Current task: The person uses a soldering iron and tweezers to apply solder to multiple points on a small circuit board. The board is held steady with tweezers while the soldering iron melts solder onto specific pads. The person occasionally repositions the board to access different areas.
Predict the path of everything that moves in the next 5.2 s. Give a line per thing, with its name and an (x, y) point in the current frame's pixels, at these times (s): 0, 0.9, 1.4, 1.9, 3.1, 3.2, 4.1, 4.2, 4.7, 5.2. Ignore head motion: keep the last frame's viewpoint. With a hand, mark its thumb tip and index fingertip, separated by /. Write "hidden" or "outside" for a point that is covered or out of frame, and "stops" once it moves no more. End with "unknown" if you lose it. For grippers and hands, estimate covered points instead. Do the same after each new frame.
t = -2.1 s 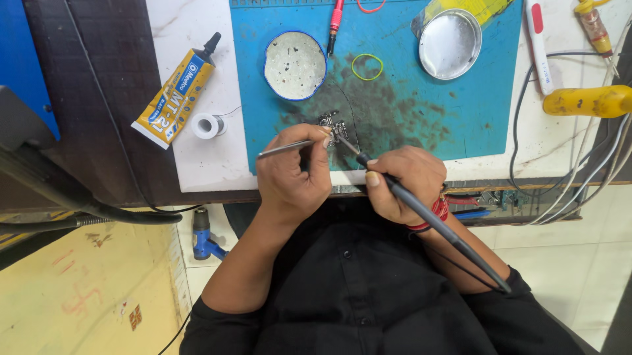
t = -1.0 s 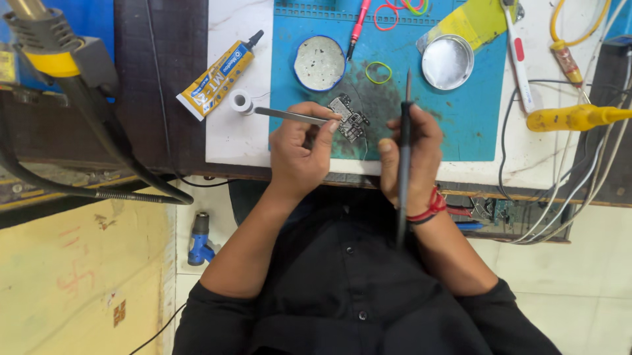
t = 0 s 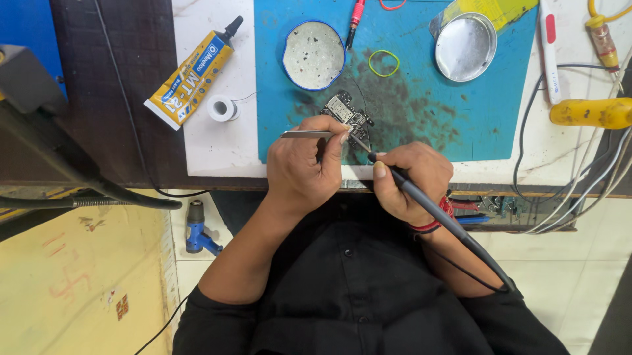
metal tweezers: (316, 134) (314, 132) (316, 135) (317, 135) (271, 100) (278, 101) (292, 85) (292, 87) (290, 81) (284, 108)
left hand: (344, 133)/(338, 131) (343, 131)/(340, 128) (344, 132)/(339, 128) (346, 132)/(340, 128) (308, 91)/(299, 75) (312, 86)/(305, 73) (321, 71)/(316, 59) (320, 71)/(315, 59) (322, 66)/(317, 57) (325, 97)/(318, 92)
right hand: (378, 160)/(387, 158) (385, 159)/(392, 157) (378, 160)/(386, 158) (378, 161)/(387, 159) (383, 162)/(392, 155) (384, 162)/(393, 155) (380, 165)/(391, 155) (379, 163)/(389, 156) (379, 163)/(389, 154) (386, 156)/(402, 145)

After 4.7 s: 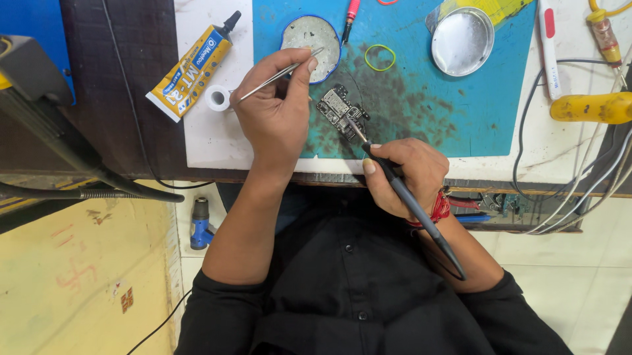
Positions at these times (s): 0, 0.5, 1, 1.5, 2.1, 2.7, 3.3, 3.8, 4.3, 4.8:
grey soldering iron: (403, 191) (404, 183) (422, 183) (412, 187) (411, 187) (411, 186) (411, 185) (407, 187) stops
metal tweezers: (279, 75) (273, 101) (299, 133) (303, 131) stops
left hand: (311, 60)/(306, 51) (314, 91)/(307, 86) (334, 125)/(328, 123) (336, 126)/(328, 122) (332, 121)/(325, 119) stops
right hand: (369, 158)/(379, 148) (376, 151)/(390, 139) (383, 149)/(390, 144) (370, 151)/(380, 147) (368, 152)/(378, 148) (369, 152)/(380, 148) (372, 149)/(380, 145) (368, 152)/(377, 147) stops

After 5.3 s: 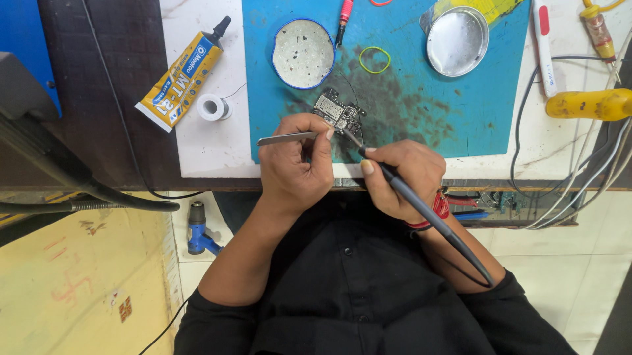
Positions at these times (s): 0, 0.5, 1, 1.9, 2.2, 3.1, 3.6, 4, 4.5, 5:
grey soldering iron: (407, 194) (407, 192) (405, 194) (406, 195) (404, 195) (406, 192) (403, 196) (395, 181) (394, 177) (405, 196)
right hand: (367, 157)/(375, 152) (369, 156)/(377, 150) (365, 158)/(373, 153) (365, 159)/(373, 154) (362, 161)/(372, 155) (366, 158)/(375, 151) (364, 160)/(373, 154) (370, 145)/(376, 126) (369, 154)/(389, 129) (364, 159)/(370, 152)

